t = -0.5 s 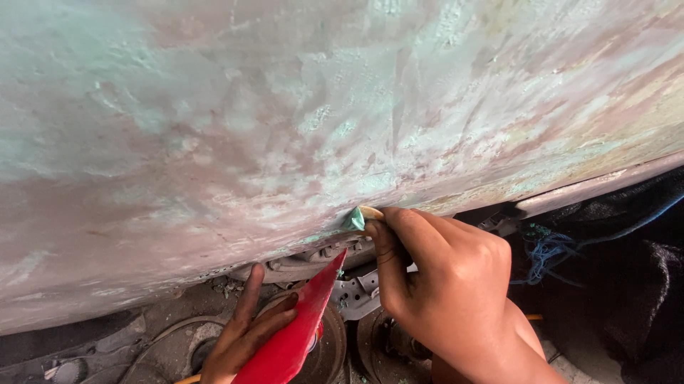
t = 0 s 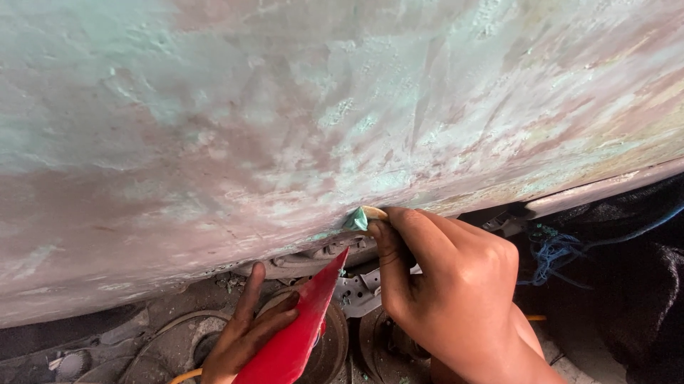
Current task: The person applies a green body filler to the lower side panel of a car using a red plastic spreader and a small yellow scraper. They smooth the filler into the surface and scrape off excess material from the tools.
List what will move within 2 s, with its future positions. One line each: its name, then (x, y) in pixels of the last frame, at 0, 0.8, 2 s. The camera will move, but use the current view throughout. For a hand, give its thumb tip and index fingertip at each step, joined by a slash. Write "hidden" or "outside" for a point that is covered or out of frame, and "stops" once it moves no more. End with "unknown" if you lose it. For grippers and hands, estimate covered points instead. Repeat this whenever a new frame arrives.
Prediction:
red plastic spreader: (296, 329) (284, 335) (327, 283)
small yellow scraper: (370, 214) (333, 226) (463, 271)
left hand: (293, 367)/(297, 311) (270, 356)/(284, 311) (342, 314)/(334, 289)
right hand: (379, 222)/(386, 231) (343, 236)/(351, 238) (489, 279)/(462, 262)

